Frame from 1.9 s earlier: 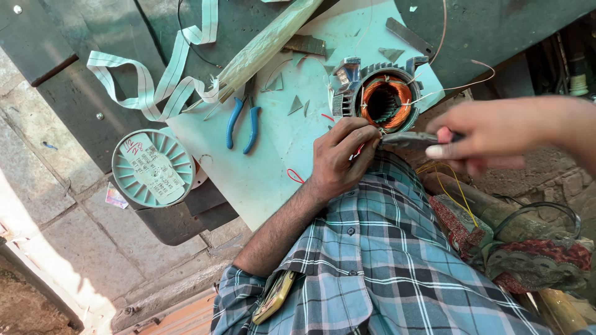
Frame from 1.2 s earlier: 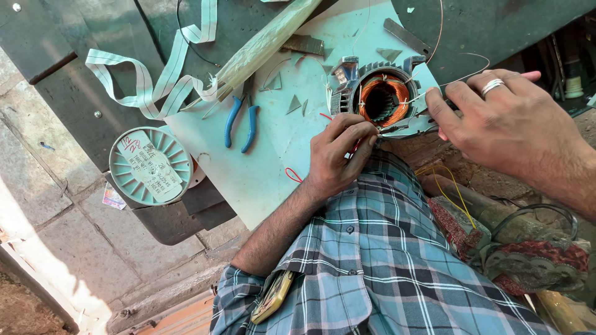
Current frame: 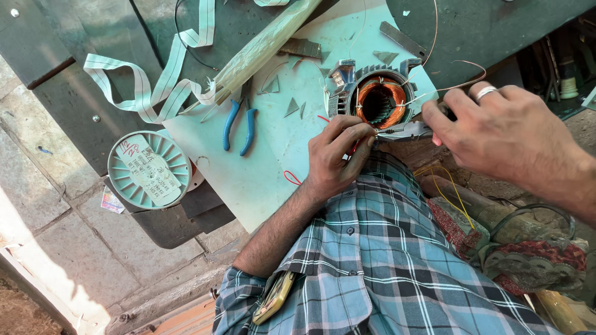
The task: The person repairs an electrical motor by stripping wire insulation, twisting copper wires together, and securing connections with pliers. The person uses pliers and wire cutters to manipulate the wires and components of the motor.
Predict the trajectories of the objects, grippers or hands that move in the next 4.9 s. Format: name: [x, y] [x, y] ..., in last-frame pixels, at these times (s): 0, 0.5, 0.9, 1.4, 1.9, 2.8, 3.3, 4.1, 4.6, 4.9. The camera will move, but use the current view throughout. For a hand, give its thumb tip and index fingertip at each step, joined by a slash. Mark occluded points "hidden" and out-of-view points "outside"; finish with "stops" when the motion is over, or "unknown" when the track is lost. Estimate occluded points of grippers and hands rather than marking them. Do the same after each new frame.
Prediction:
red-handled combination pliers: [430, 125] [434, 140] [429, 123] [435, 143] [428, 117] [428, 138] [421, 117] [452, 145] [491, 90] [447, 41]
red insulated wire: [350, 152] [355, 152] [355, 151] [354, 153] [353, 151] [352, 151] [351, 150] [345, 151] [356, 162] [378, 173]
left hand: [372, 138]/[372, 130] [375, 140]/[375, 132] [374, 140]/[374, 133] [374, 141]/[374, 132] [372, 139]/[373, 132] [373, 138]/[372, 131] [371, 137]/[370, 129] [367, 133]/[366, 124] [337, 144]/[336, 123] [390, 253]/[393, 220]
right hand: [442, 138]/[439, 105] [435, 165]/[417, 146] [456, 118]/[435, 95] [428, 155]/[435, 145] [449, 130]/[440, 97] [445, 148]/[459, 114] [448, 135]/[423, 93] [459, 136]/[439, 141] [480, 106]/[483, 80] [493, 78]/[501, 49]

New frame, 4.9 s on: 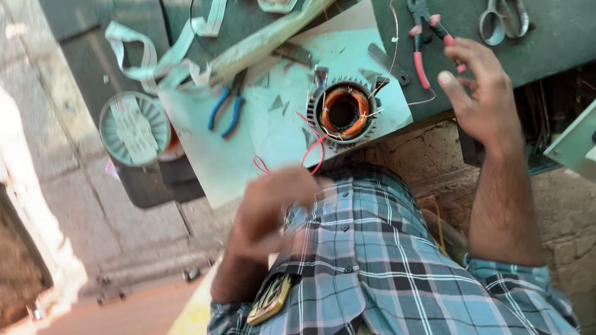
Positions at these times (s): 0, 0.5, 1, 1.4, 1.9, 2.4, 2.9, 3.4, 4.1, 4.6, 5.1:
red insulated wire: [315, 156] [315, 156] [315, 156] [211, 233] [314, 179] [310, 181] [315, 181] [315, 181] [313, 184] [313, 185] [314, 191]
left hand: [323, 230]/[328, 200] outside/[420, 310] [308, 177]/[301, 156] [263, 153]/[259, 145] [254, 134]/[253, 135] [253, 151]/[268, 147] [252, 148]/[250, 148] [247, 140]/[256, 135] [252, 155]/[262, 154] [261, 136]/[264, 134] [253, 155]/[257, 157]
right hand: [442, 79]/[448, 53] [377, 179]/[369, 170] [281, 216]/[273, 190] [242, 224]/[240, 193] [340, 178]/[348, 179] [330, 177]/[339, 172] [328, 178]/[337, 175] [327, 178]/[335, 173] [323, 182]/[331, 178] [323, 182]/[332, 176] [329, 183]/[335, 176]

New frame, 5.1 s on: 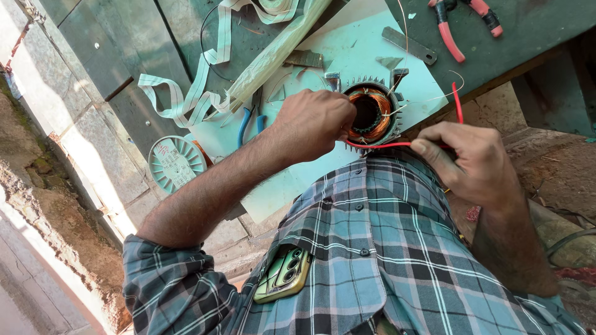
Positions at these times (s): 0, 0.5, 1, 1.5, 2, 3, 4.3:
red insulated wire: [400, 144] [401, 134] [402, 137] [392, 140] [410, 131] [447, 130] [461, 154]
left hand: [331, 127]/[335, 129] [345, 122]/[346, 102] [349, 135]/[380, 135] [363, 155]/[376, 149] [361, 151]/[374, 152] [354, 147]/[380, 147] [351, 155]/[372, 152]
right hand: [413, 144]/[418, 139] [412, 134]/[419, 128] [407, 137]/[414, 129] [399, 136]/[403, 124] [416, 134]/[416, 128] [461, 140]/[470, 134] [498, 163]/[497, 163]

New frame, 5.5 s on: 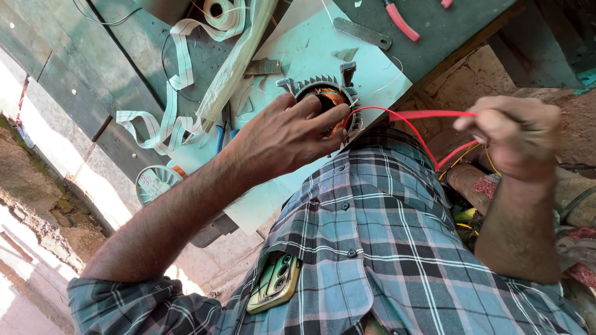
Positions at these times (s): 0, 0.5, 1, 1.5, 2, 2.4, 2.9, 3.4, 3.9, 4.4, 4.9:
red insulated wire: [414, 130] [379, 115] [373, 108] [384, 120] [388, 104] [402, 105] [407, 98] [401, 97] [392, 95] [373, 97] [373, 97]
left hand: [315, 143]/[338, 132] [313, 137]/[332, 135] [316, 140]/[331, 133] [317, 138]/[337, 129] [315, 138]/[335, 129] [305, 133]/[332, 125] [310, 130]/[333, 123] [306, 129]/[331, 123] [308, 130]/[324, 124] [309, 125]/[325, 122] [314, 129]/[327, 123]
right hand: [492, 114]/[471, 121] [387, 123]/[379, 110] [383, 115]/[376, 104] [428, 138]/[404, 127] [404, 103]/[404, 88] [432, 109]/[422, 107] [443, 97]/[430, 87] [425, 101]/[423, 93] [432, 91]/[435, 88] [435, 93]/[449, 67] [389, 119]/[392, 108]

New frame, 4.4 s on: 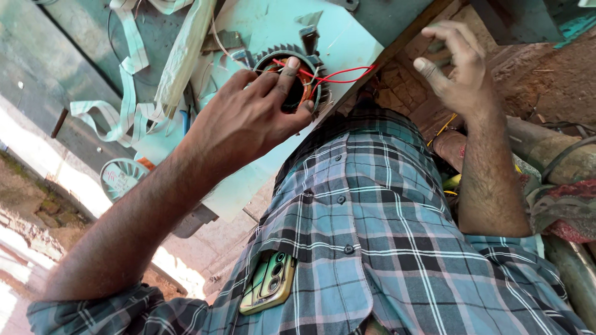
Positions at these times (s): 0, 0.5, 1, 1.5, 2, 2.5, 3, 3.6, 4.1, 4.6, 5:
red-handled combination pliers: outside outside outside outside outside outside [409, 97] [399, 100] [396, 102] [388, 104] [380, 93]
red insulated wire: [346, 74] [346, 74] [308, 88] [366, 99] [357, 144] [341, 109] [349, 96] [353, 109] [361, 104] [346, 108] [346, 95]
left hand: [283, 112]/[300, 107] [289, 116]/[302, 108] [273, 120]/[280, 101] [325, 157]/[328, 145] [329, 137]/[331, 124] [342, 119]/[342, 107] [356, 93]/[349, 88] [370, 99]/[357, 92] [360, 96]/[367, 91] [357, 100]/[352, 92] [364, 100]/[342, 80]
right hand: [414, 64]/[426, 35] [367, 98]/[369, 85] [319, 91]/[326, 86] [394, 116]/[399, 109] [367, 28]/outside outside [400, 120]/[393, 87] [390, 110]/[387, 64] [390, 113]/[384, 51] [392, 122]/[372, 77] [388, 96]/[386, 71]

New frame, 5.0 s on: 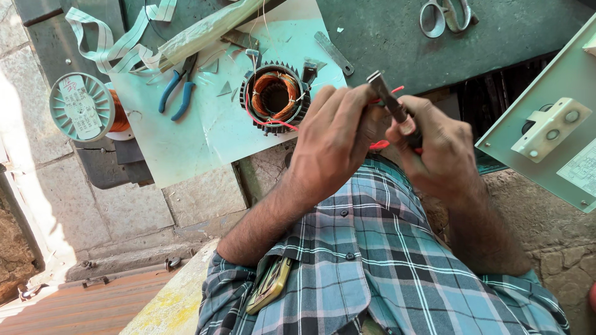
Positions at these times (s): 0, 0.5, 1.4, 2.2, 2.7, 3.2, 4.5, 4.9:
red-handled combination pliers: [399, 114] [388, 145] [365, 33] [336, 69] stops
red insulated wire: [372, 104] [362, 143] [315, 156] [268, 126] [264, 131] [241, 129] [250, 138] [249, 136]
left hand: [382, 115]/[372, 91] [374, 144]/[354, 149] [301, 93]/[291, 101] [336, 70]/[327, 67] [305, 90]/[302, 70] [281, 88]/[280, 84] [310, 91]/[303, 85] [304, 89]/[297, 85]
right hand: [387, 127]/[395, 105] [377, 159]/[373, 141] [342, 22]/[350, 18] [324, 60]/[332, 57] [331, 41]/[333, 43] [328, 82]/[322, 71] [316, 73]/[321, 65] [331, 91]/[324, 86]

